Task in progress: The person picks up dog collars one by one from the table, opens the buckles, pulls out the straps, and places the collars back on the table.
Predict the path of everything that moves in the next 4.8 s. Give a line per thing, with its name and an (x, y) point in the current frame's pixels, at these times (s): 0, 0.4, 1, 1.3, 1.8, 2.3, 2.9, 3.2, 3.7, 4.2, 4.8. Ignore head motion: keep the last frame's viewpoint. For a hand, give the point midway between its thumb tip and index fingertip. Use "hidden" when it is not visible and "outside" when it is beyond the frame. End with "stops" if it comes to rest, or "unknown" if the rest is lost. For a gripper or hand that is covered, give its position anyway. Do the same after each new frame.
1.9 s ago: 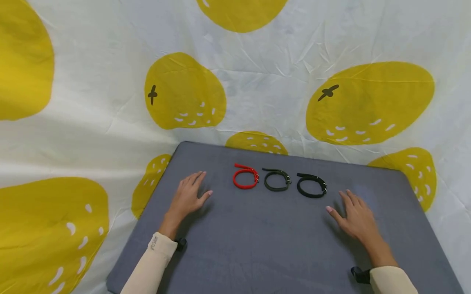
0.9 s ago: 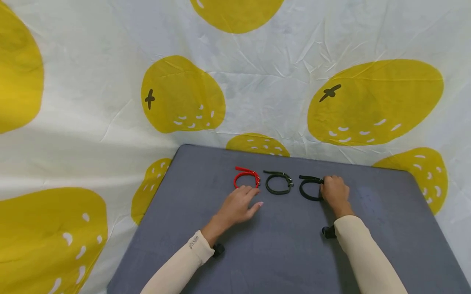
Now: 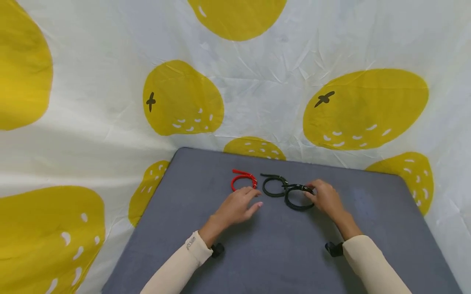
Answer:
black dog collar: (300, 197) (287, 206) (273, 211) (271, 211) (266, 212) stops
left hand: (267, 201) (272, 199) (281, 206) (280, 210) (277, 211) stops
right hand: (310, 191) (296, 201) (284, 209) (282, 211) (279, 212) (279, 211) (281, 212) (279, 213) (281, 209) stops

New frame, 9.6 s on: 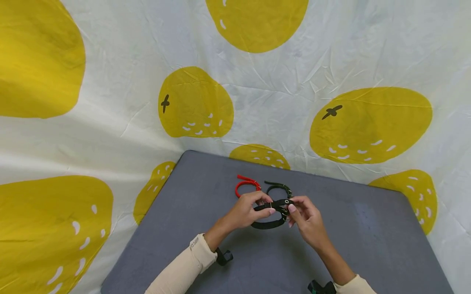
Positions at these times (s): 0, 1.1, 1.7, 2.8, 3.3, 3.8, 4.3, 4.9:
black dog collar: (271, 213) (269, 210) (267, 210) (269, 209) (271, 210) (273, 211) (274, 210) (276, 205)
right hand: (295, 207) (296, 204) (295, 205) (294, 200) (293, 204) (292, 212) (287, 214) (286, 209)

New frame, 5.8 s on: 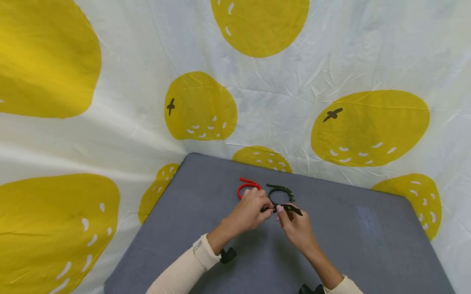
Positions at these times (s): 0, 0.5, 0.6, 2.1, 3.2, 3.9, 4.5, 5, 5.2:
black dog collar: (276, 208) (276, 207) (276, 207) (274, 207) (270, 206) (263, 209) (259, 206) stops
left hand: (277, 212) (276, 211) (277, 211) (275, 213) (277, 205) (274, 208) (271, 205) (271, 202) (271, 201)

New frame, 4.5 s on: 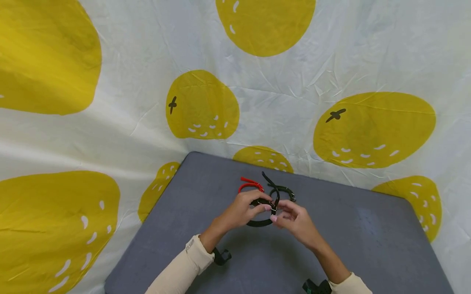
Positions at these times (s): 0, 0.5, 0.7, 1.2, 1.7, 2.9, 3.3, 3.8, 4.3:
right hand: (279, 212) (279, 213) (279, 214) (280, 215) (283, 218) (284, 218) (284, 220) (285, 221) (287, 223)

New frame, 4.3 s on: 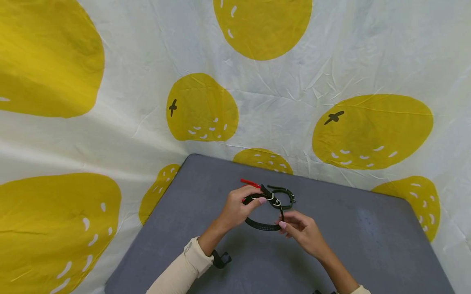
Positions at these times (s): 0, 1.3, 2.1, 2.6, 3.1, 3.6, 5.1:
black dog collar: (263, 211) (264, 209) (265, 209) (265, 210) (266, 210) (265, 218) (274, 236)
left hand: (270, 200) (267, 196) (262, 193) (259, 192) (257, 191) (256, 191) (236, 218)
right hand: (285, 222) (287, 224) (290, 223) (291, 225) (293, 225) (293, 225) (313, 238)

